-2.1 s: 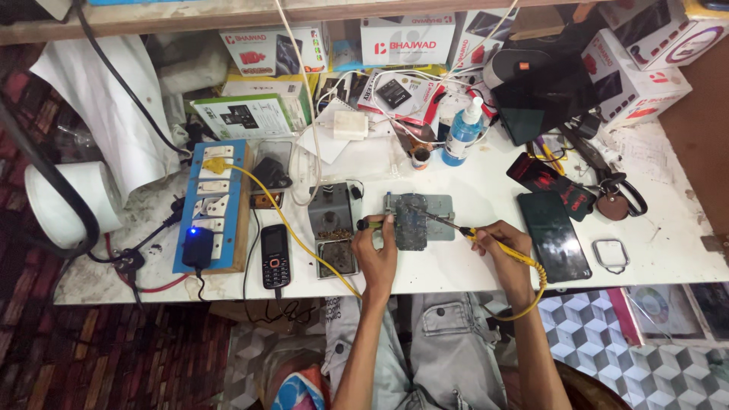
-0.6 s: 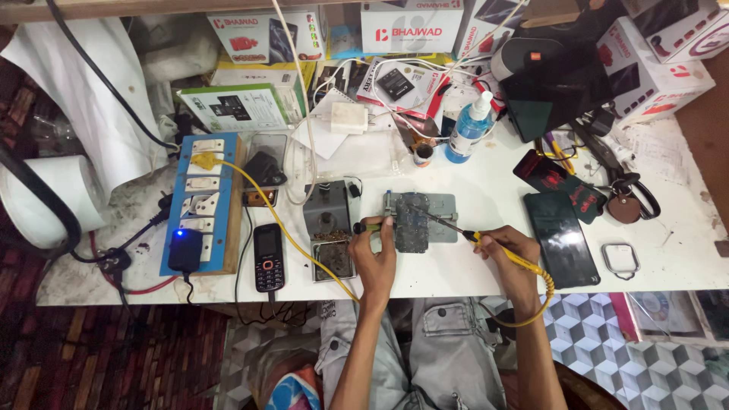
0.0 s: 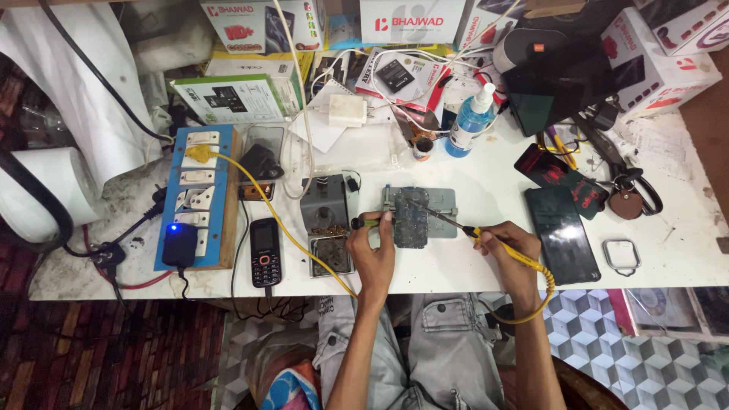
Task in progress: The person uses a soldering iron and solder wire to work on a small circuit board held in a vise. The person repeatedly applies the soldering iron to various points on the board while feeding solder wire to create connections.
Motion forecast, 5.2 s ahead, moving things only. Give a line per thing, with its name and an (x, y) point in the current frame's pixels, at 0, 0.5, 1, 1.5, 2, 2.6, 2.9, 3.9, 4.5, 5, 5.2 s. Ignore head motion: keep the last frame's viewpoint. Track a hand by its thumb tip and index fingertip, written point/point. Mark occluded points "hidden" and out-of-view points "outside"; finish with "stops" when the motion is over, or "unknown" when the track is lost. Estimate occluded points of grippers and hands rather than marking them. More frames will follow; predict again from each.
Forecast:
yellow soldering iron: (476, 232) (476, 233) (476, 232) (475, 232) (475, 232) (476, 232) (476, 231) (476, 232) (476, 231) (492, 237) (490, 241)
right hand: (485, 234)/(480, 236) (483, 234)/(479, 235) (483, 234)/(480, 235) (483, 235)/(479, 237) (484, 233)/(480, 235) (484, 234)/(480, 236) (484, 234)/(480, 235) (484, 234)/(480, 235) (484, 233)/(481, 234) (502, 241)/(498, 239) (500, 246)/(496, 245)

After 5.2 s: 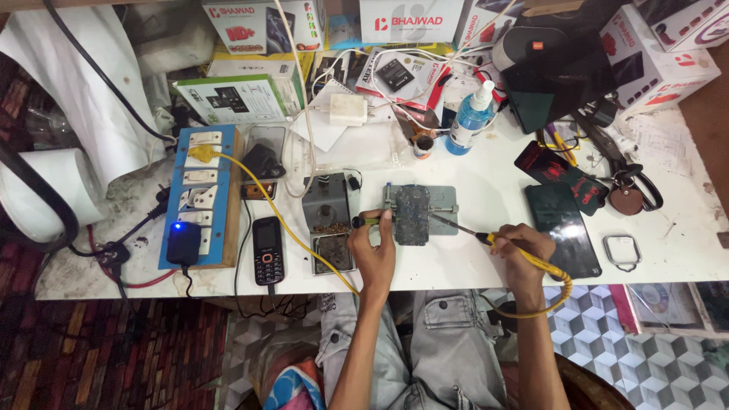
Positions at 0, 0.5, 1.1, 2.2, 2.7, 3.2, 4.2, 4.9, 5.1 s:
yellow soldering iron: (491, 239) (482, 234) (483, 230) (477, 232) (479, 231) (494, 241) (479, 239) stops
right hand: (501, 243)/(498, 242) (492, 237)/(487, 235) (491, 232)/(487, 231) (483, 234)/(480, 232) (487, 233)/(484, 232) (506, 244)/(502, 240) (490, 239)/(485, 240) stops

